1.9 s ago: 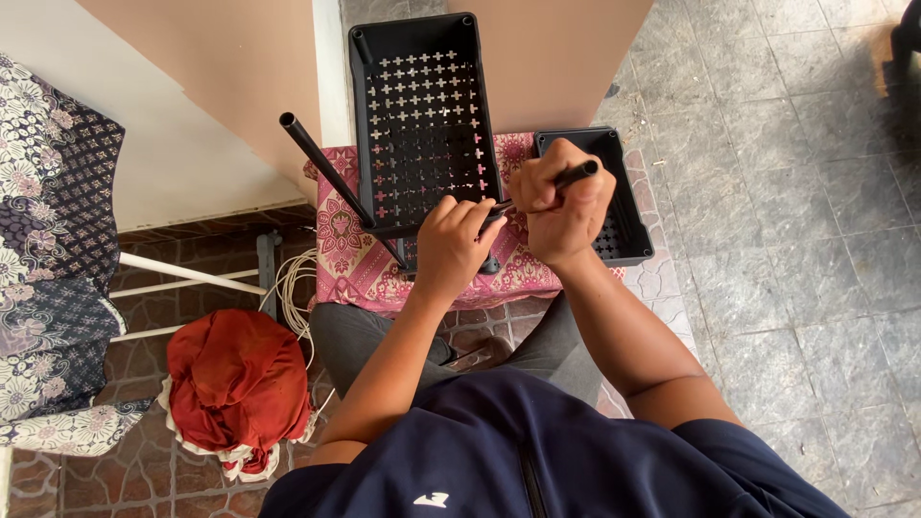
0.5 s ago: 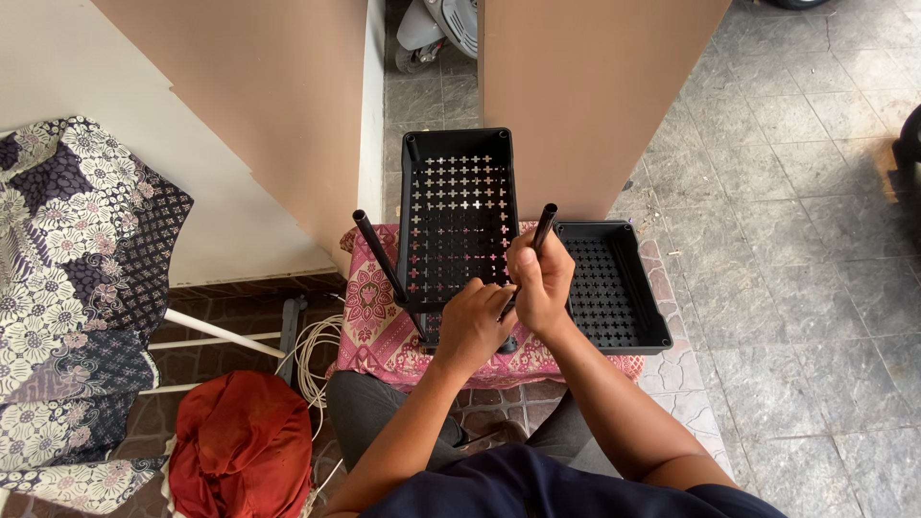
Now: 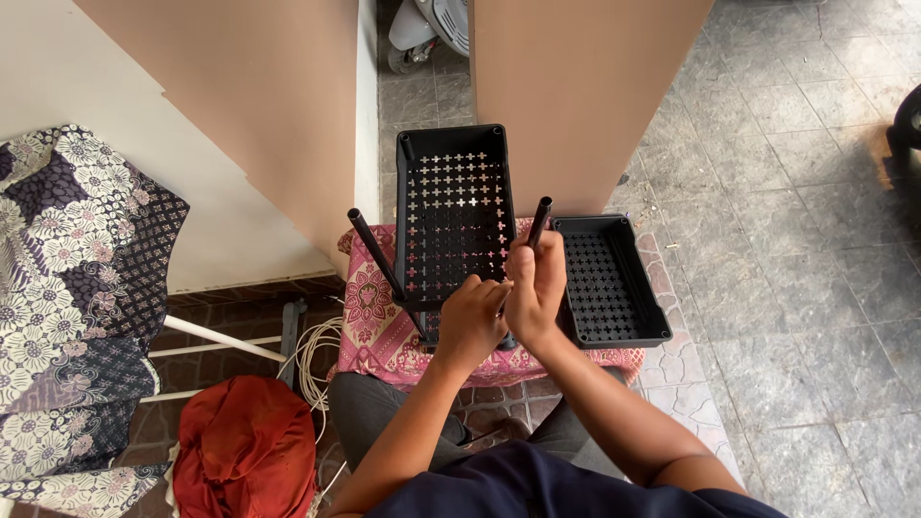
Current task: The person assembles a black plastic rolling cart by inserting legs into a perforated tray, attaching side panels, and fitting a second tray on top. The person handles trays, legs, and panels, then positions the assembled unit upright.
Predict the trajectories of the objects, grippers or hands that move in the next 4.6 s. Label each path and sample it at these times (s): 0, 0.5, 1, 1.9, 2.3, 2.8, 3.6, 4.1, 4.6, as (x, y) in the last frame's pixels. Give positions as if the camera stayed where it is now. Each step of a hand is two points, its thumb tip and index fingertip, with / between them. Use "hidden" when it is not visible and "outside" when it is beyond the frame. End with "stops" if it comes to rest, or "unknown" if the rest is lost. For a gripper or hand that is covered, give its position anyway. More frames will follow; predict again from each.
black tubular cart leg: (528, 255) (528, 254) (528, 252) (531, 252) (530, 250) (532, 245) (533, 249) (505, 246) (405, 254)
left hand: (507, 302)/(510, 288) (519, 293)/(513, 290) (521, 298)/(517, 282) (526, 294)/(515, 278) (512, 299)/(514, 285) (526, 290)/(515, 282) (527, 301)/(511, 290) (510, 301)/(493, 297) (440, 307)/(430, 297)
right hand: (523, 252)/(520, 251) (544, 242)/(522, 263) (551, 223)/(526, 239) (557, 223)/(536, 254) (540, 243)/(521, 252) (552, 223)/(529, 246) (549, 213)/(526, 216) (504, 238)/(500, 226) (472, 262)/(487, 246)

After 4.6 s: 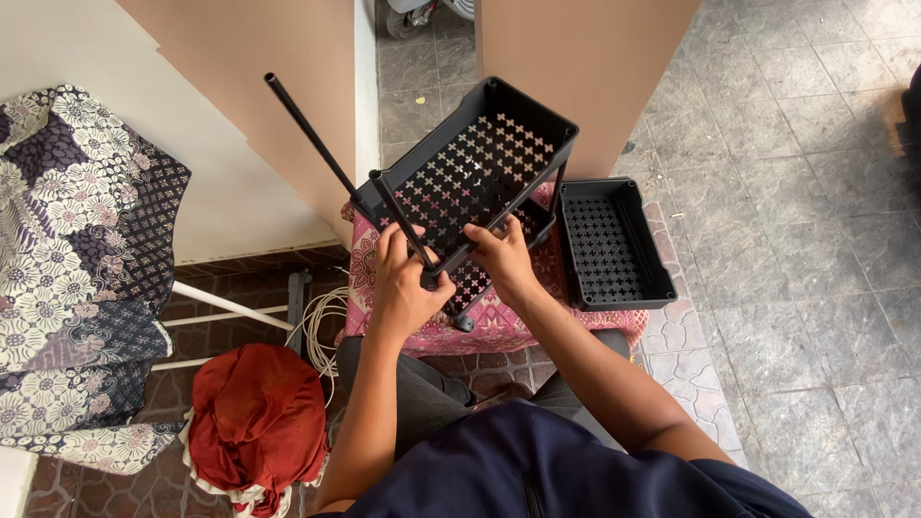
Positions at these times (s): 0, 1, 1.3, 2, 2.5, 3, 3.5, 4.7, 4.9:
black plastic rolling cart with perforated trays: (468, 176) (459, 181) (458, 197) (437, 195) (424, 195) (461, 189) (486, 176) (486, 157) (479, 163)
black tubular cart leg: (404, 222) (355, 217) (310, 194) (274, 162) (274, 82) (367, 51) (409, 44) (423, 53) (419, 44)
left hand: (441, 274)/(431, 264) (424, 262)/(389, 235) (362, 234)/(359, 223) (486, 241)/(416, 242) (414, 253)/(387, 218) (413, 239)/(414, 201) (446, 235)/(428, 199) (456, 231)/(457, 235) (477, 269)/(468, 256)
right hand: (473, 228)/(488, 213) (565, 178)/(566, 168) (547, 236)/(560, 215) (524, 230)/(546, 201) (553, 209)/(560, 180) (529, 251)/(529, 217) (554, 238)/(554, 209) (534, 254)/(539, 227) (569, 269)/(578, 249)

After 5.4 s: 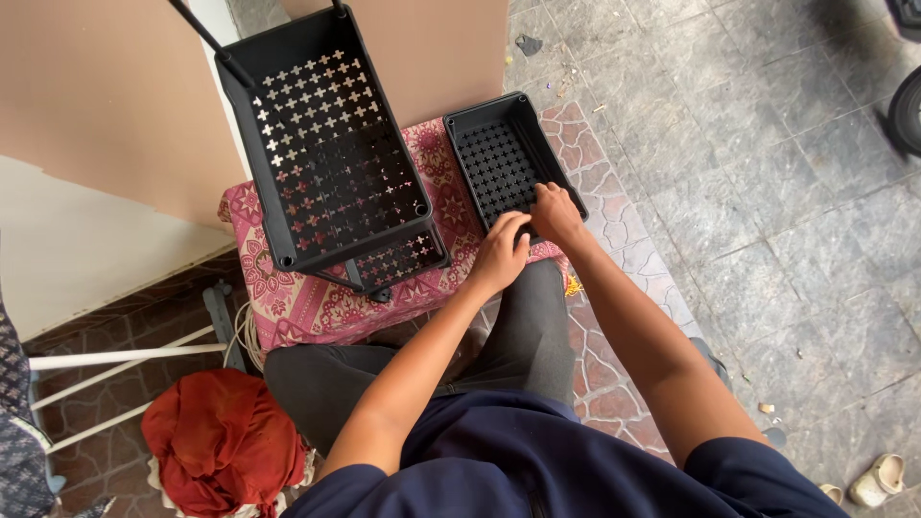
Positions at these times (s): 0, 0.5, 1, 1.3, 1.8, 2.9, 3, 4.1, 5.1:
black plastic rolling cart with perforated trays: (325, 144) (325, 144) (325, 144) (325, 144) (325, 144) (321, 121) (322, 122) stops
black tubular cart leg: (540, 158) (535, 151) (512, 178) (526, 197) (514, 248) (353, 234) (346, 235) (217, 167) (244, 172)
left hand: (525, 233)/(525, 214) (525, 196)/(519, 185) (514, 141)/(504, 112) (532, 138)/(530, 114) (473, 264)/(477, 245) (336, 225)/(285, 195) (337, 226)/(292, 198) (332, 234)/(299, 221) (332, 243)/(299, 224)
right hand: (533, 205)/(538, 191) (537, 196)/(545, 191) (524, 244)/(527, 224) (540, 253)/(525, 265) (573, 211)/(564, 226) (447, 223)/(410, 243) (428, 221)/(401, 241) (174, 121)/(217, 171) (233, 152)/(243, 192)

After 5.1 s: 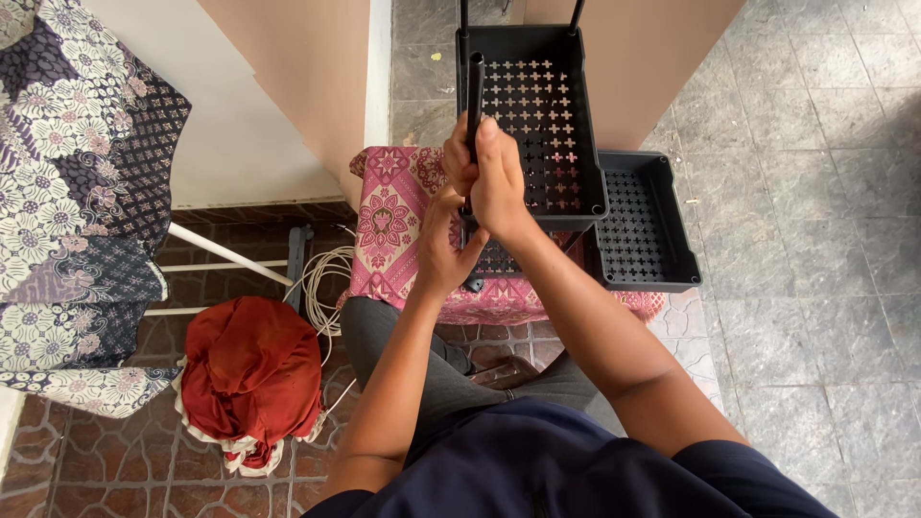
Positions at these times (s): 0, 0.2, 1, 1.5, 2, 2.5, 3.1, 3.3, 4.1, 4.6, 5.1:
black tubular cart leg: (472, 140) (469, 140) (467, 145) (472, 149) (472, 146) (473, 141) (474, 137) (476, 135) (474, 138) (473, 122) (504, 141)
left hand: (491, 226)/(466, 200) (485, 223)/(468, 199) (486, 227)/(471, 198) (488, 227)/(474, 199) (483, 229)/(473, 194) (491, 224)/(474, 200) (491, 223)/(475, 196) (490, 219)/(475, 195) (481, 220)/(468, 194) (474, 210)/(464, 182) (512, 277)/(497, 255)
right hand: (490, 120)/(465, 155) (476, 152)/(460, 147) (484, 153)/(468, 161) (492, 143)/(471, 176) (482, 148)/(466, 159) (494, 138)/(471, 171) (491, 141)/(477, 180) (499, 125)/(482, 172) (492, 135)/(470, 176) (472, 194)/(478, 168) (558, 251)/(560, 244)

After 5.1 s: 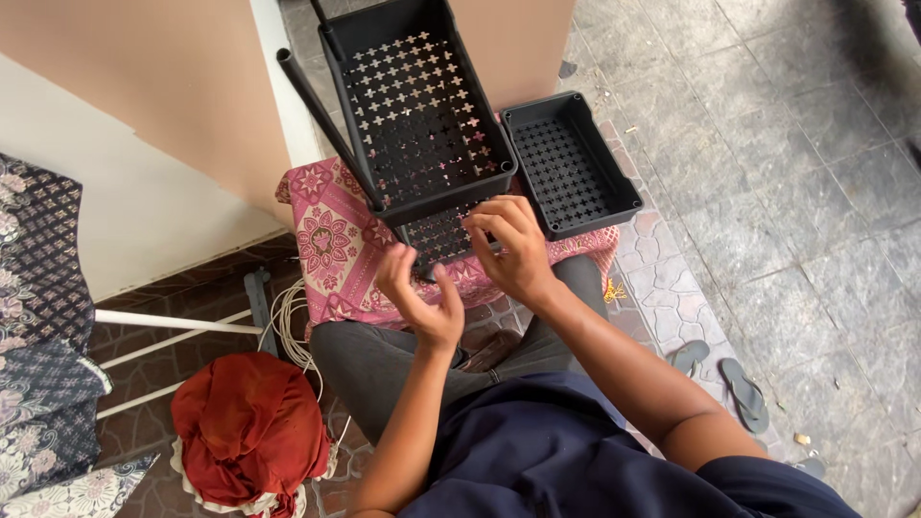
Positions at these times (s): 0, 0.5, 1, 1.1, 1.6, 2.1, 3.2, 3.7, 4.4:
black tubular cart leg: hidden (609, 151) (609, 151) (604, 152) (595, 161) (620, 177) (615, 187) (654, 129) (643, 117)
left hand: (438, 265)/(413, 249) (581, 258)/(569, 224) (579, 215)/(579, 193) (574, 222)/(575, 205) (576, 211)/(568, 196) (608, 150)/(598, 112) (588, 113)/(594, 76) (537, 157)/(544, 129) (473, 212)/(472, 189)
right hand: (473, 225)/(470, 219) (606, 200)/(616, 183) (590, 212)/(594, 189) (588, 206)/(593, 199) (589, 199)/(595, 203) (591, 267)/(584, 260) (570, 263)/(556, 239) (585, 183)/(583, 163) (573, 149)/(592, 126)

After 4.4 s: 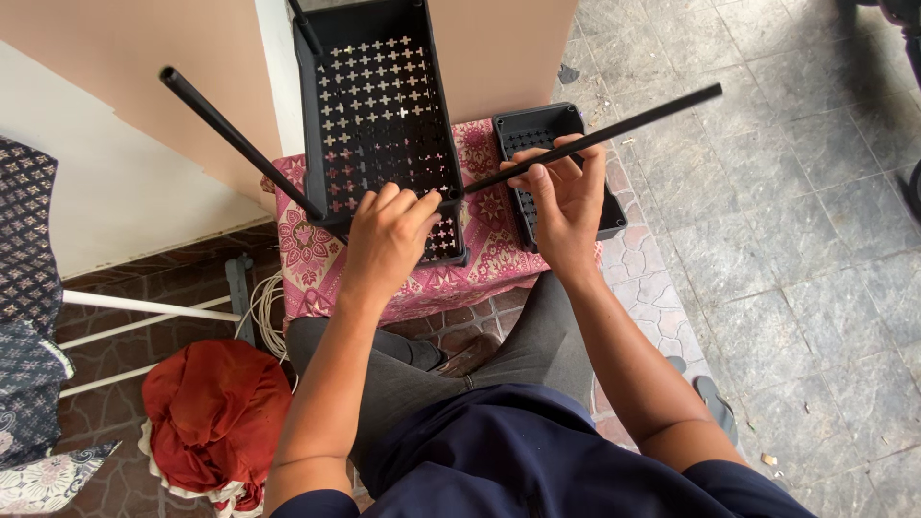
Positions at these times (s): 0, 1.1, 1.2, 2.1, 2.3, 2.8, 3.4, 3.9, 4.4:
black plastic rolling cart with perforated trays: (378, 118) (360, 121) (361, 124) (294, 148) (276, 157) (293, 157) (297, 150) (302, 155) (317, 164)
black tubular cart leg: (242, 144) (242, 144) (242, 144) (110, 241) (60, 239) (105, 229) (108, 243) stops
black tubular cart leg: (587, 141) (541, 187) (537, 185) (447, 171) (387, 181) (338, 144) (313, 147) (328, 159) (335, 184)
left hand: (439, 218)/(439, 195) (448, 199)/(443, 165) (451, 201)/(437, 161) (373, 234)/(351, 232) (346, 243)/(325, 238) (384, 233)/(363, 210) (397, 224)/(381, 213) (405, 233)/(389, 222) (409, 241)/(399, 229)
right hand: (537, 165)/(556, 143) (575, 181)/(556, 170) (567, 178)/(548, 168) (520, 140)/(497, 144) (462, 138)/(445, 139) (367, 106)/(354, 119) (350, 85)/(343, 133) (382, 116)/(361, 144) (391, 142)/(374, 161)

